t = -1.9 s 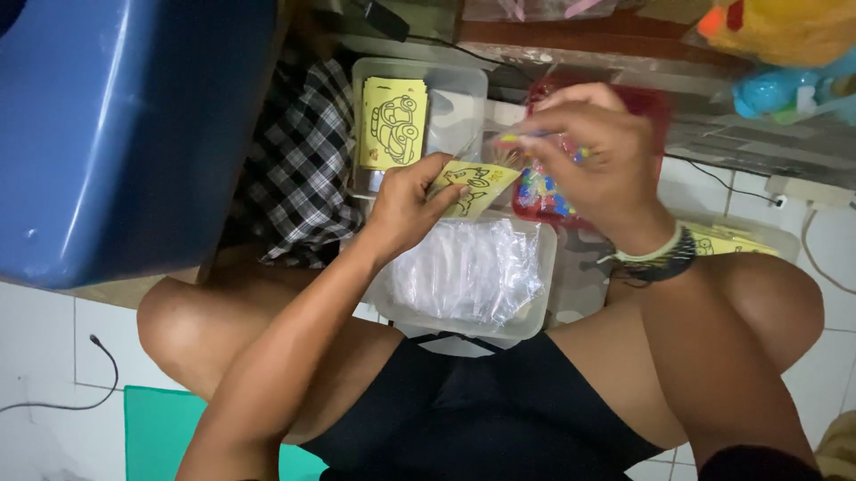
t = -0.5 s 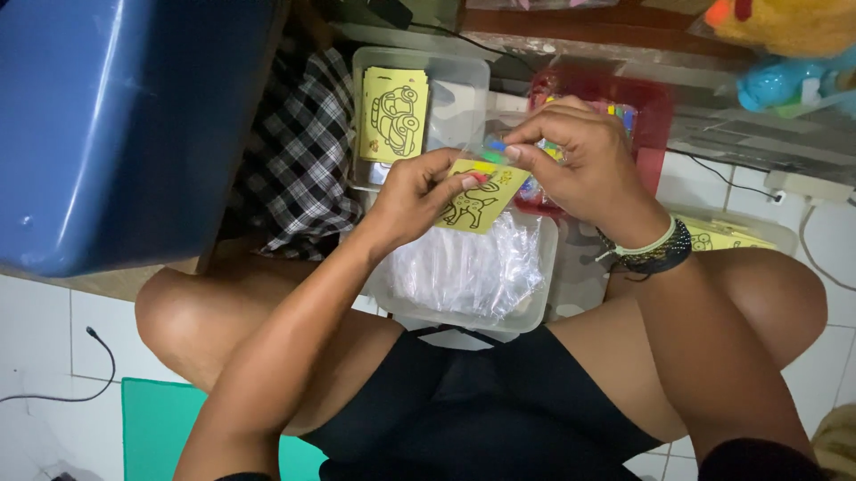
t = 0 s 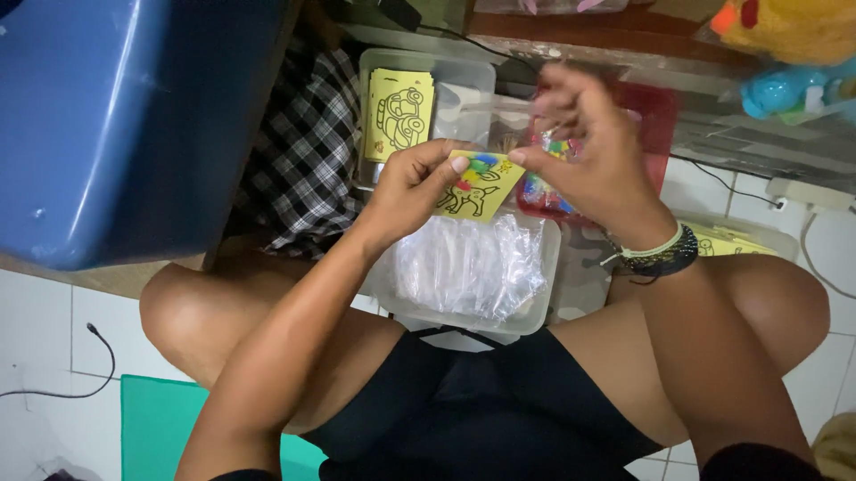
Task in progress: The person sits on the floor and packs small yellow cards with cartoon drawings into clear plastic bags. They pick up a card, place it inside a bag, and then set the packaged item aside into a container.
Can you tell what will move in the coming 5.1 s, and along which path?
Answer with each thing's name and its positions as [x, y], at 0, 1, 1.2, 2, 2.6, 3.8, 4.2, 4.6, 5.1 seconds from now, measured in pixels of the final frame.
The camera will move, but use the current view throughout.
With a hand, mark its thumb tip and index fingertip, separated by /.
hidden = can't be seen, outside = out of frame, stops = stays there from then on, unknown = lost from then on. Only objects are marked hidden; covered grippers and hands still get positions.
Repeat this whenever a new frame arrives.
yellow deer card in clear bag: [477, 186] [460, 137] [459, 135] [468, 143] [494, 177] [490, 182] [492, 182] [499, 180] [478, 172]
strip of colored packets: [475, 174] [447, 170] [447, 168] [456, 178] [474, 198] [475, 198] [476, 204] [477, 210] [461, 204]
wooden toothpick: hidden hidden hidden [521, 156] [570, 124] hidden hidden hidden hidden
left hand: [463, 163]/[480, 158] [435, 137]/[438, 121] [437, 135]/[440, 118] [437, 144]/[440, 133] [470, 176]/[475, 165] [471, 180]/[479, 161] [469, 162]/[479, 161] [474, 172]/[466, 108] [458, 151]/[464, 116]
right hand: [513, 159]/[542, 88] [520, 178]/[515, 175] [519, 174]/[520, 171] [527, 161]/[530, 162] [603, 115]/[627, 102] [522, 152]/[516, 149] [519, 151]/[521, 156] [532, 125]/[532, 144] [511, 153]/[506, 118]

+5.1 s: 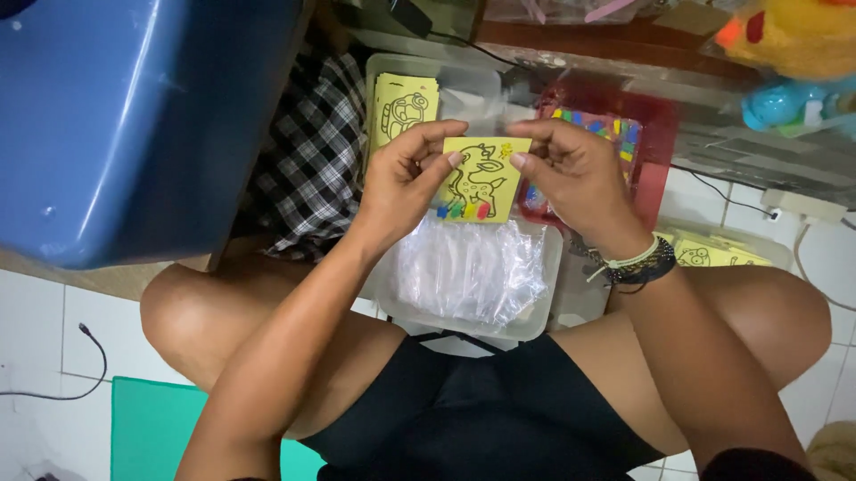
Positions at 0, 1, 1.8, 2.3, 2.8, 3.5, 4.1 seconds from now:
yellow deer card in clear bag: [480, 179] [485, 184] [499, 144] [792, 165] [767, 371] [629, 288] [651, 263]
strip of colored packets: [463, 210] [472, 218] [589, 211] [816, 241] [751, 358] hidden hidden
left hand: [460, 158]/[466, 124] [453, 150]/[451, 156] [437, 190]/[433, 193] [444, 276]/[465, 239] [427, 270]/[442, 236] [423, 264]/[442, 242] [420, 260]/[433, 230]
right hand: [513, 160]/[508, 126] [511, 166]/[514, 150] [599, 143]/[608, 145] outside [776, 390]/[783, 394] [655, 302]/[657, 294] [713, 307]/[704, 312]

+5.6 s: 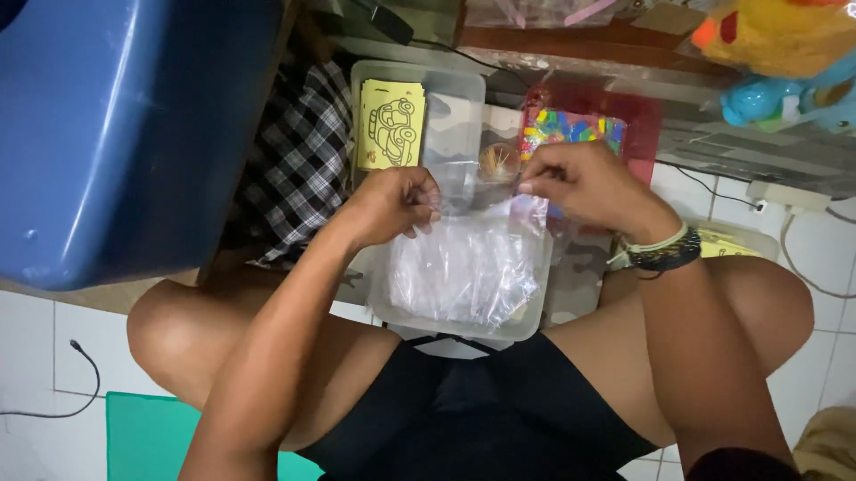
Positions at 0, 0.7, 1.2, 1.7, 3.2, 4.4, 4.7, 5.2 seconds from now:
yellow car card: [391, 126] [391, 126] [391, 126] [391, 126] [391, 126] [391, 126] [411, 134] [401, 134]
clear plastic bag: [484, 200] [519, 201] [544, 165] [516, 146] [467, 166] [385, 66] [376, 72] [366, 60]
left hand: [428, 214]/[434, 204] [426, 285]/[435, 228] [427, 187]/[429, 180] [436, 253]/[431, 225] [465, 191]/[452, 152] [381, 86]/[381, 64] [376, 88]/[377, 74] [359, 81]/[363, 65]
right hand: [530, 193]/[526, 188] [571, 165]/[571, 169] [585, 141]/[592, 143] [563, 147]/[563, 143] [497, 174]/[508, 182] [437, 131]/[432, 108] [424, 106]/[425, 82] [428, 108]/[418, 99]

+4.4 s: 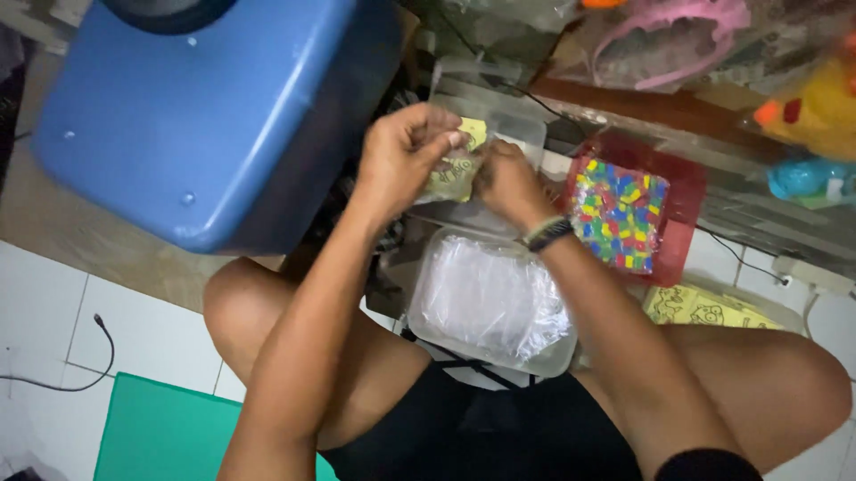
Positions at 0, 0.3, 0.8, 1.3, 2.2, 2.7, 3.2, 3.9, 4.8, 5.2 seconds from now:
yellow car card: [453, 166] [446, 177] [438, 178] [445, 157] [700, 148] [633, 181] [567, 207] [540, 199] [509, 180] [515, 190]
clear plastic bag: [461, 123] [455, 128] [451, 118] [444, 111] [550, 219] [541, 230] [533, 219] [518, 196] [496, 171] [497, 180]
left hand: [455, 140]/[458, 121] [453, 141]/[456, 130] [441, 134]/[446, 121] [439, 129]/[442, 118] [538, 226]/[544, 217] [525, 223]/[531, 212] [527, 226]/[529, 221] [507, 208]/[509, 194] [489, 185]/[484, 182] [489, 193]/[484, 189]
right hand: [481, 180]/[479, 159] [466, 156]/[469, 135] [473, 159]/[464, 149] [497, 145]/[489, 135] [692, 158]/[710, 166] [633, 170]/[640, 172] [572, 194]/[576, 188] [598, 167]/[595, 156] [535, 222]/[539, 222] [550, 210]/[549, 207]

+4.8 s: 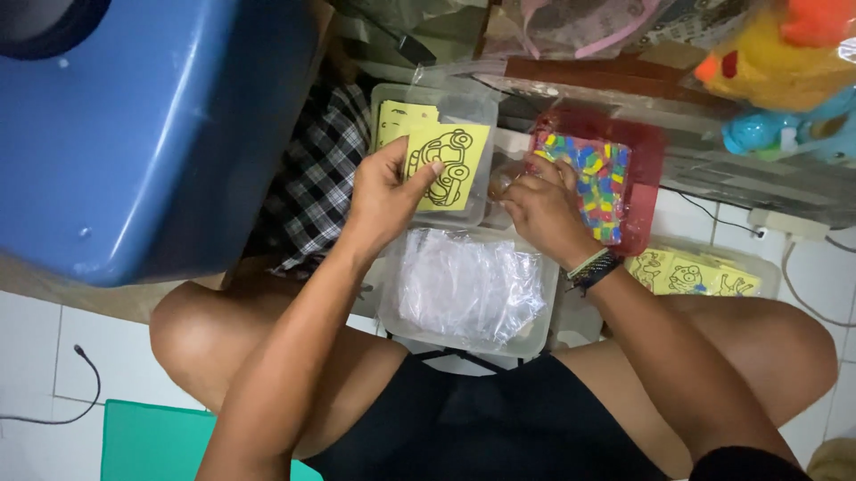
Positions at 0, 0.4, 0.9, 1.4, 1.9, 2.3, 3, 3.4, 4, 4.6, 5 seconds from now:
yellow car card: [444, 166] [447, 176] [453, 177] [456, 185] [467, 188] [478, 206] [481, 199] [462, 187] [462, 184] [461, 187] [455, 186]
clear plastic bag: [447, 152] [450, 161] [456, 162] [459, 172] [471, 175] [482, 194] [484, 189] [467, 174] [466, 172] [465, 174] [459, 173]
strip of colored packets: hidden hidden hidden hidden hidden hidden hidden hidden [542, 181] [581, 168] [589, 167]
wooden toothpick: hidden hidden hidden [510, 185] [582, 141] [544, 146] hidden hidden hidden hidden hidden
left hand: [441, 168]/[435, 165] [442, 176]/[437, 172] [449, 178]/[444, 176] [453, 185]/[445, 184] [457, 192]/[457, 183] [464, 209]/[468, 196] [472, 204]/[472, 185] [455, 188]/[451, 184] [457, 186]/[452, 181] [452, 189]/[451, 179] [446, 190]/[446, 181]
right hand: [502, 201]/[506, 201] [515, 188]/[514, 185] [506, 186]/[513, 185] [514, 183]/[521, 180] [610, 129]/[610, 125] [573, 133]/[574, 132] [530, 153]/[526, 137] [537, 199]/[548, 184] [535, 187]/[532, 167] [587, 172]/[589, 168] [610, 174]/[599, 169]

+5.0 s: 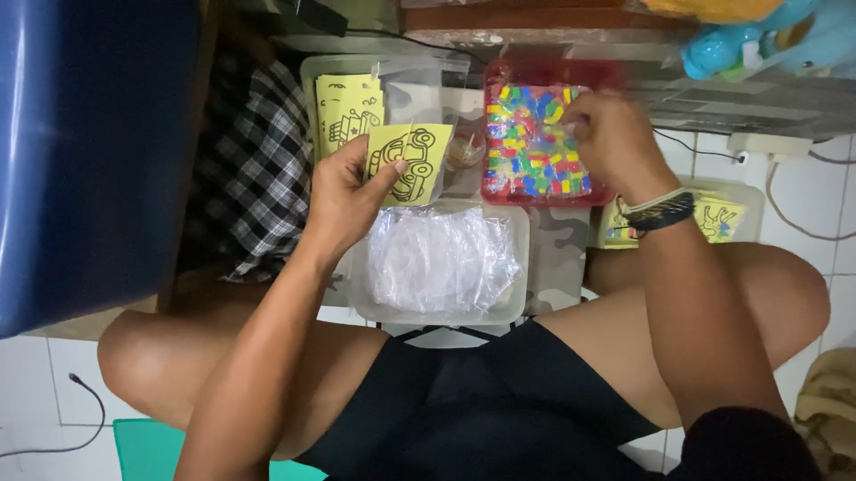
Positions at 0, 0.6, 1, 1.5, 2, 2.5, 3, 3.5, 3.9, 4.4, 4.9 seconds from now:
yellow car card: [407, 164] [448, 180] [443, 184] [437, 177] [446, 179] [444, 175] [436, 164] [437, 169] [445, 173] [444, 157] [448, 144]
clear plastic bag: [409, 150] [452, 168] [446, 173] [440, 165] [446, 171] [445, 161] [436, 141] [437, 169] [445, 173] [444, 157] [448, 144]
strip of colored packets: [559, 123] [543, 106] [494, 145] [462, 157] [463, 177] [460, 193] [454, 180] [454, 182] [464, 189] [466, 174] [475, 157]
left hand: [398, 170]/[397, 160] [433, 185]/[435, 167] [429, 190]/[429, 180] [427, 182]/[429, 178] [439, 184]/[440, 160] [422, 163]/[397, 96] [411, 152]/[415, 116] [413, 153]/[416, 125] [416, 155]/[413, 147] [417, 150]/[413, 151] [417, 140]/[409, 149]
right hand: [583, 128]/[570, 123] [570, 93]/[575, 81] [499, 139]/[490, 120] [494, 127]/[494, 65] [481, 138]/[469, 142] [487, 107]/[484, 124] [477, 144]/[470, 88] [478, 141]/[474, 123] [489, 139]/[489, 132] [482, 145]/[486, 138] [487, 132]/[493, 130]

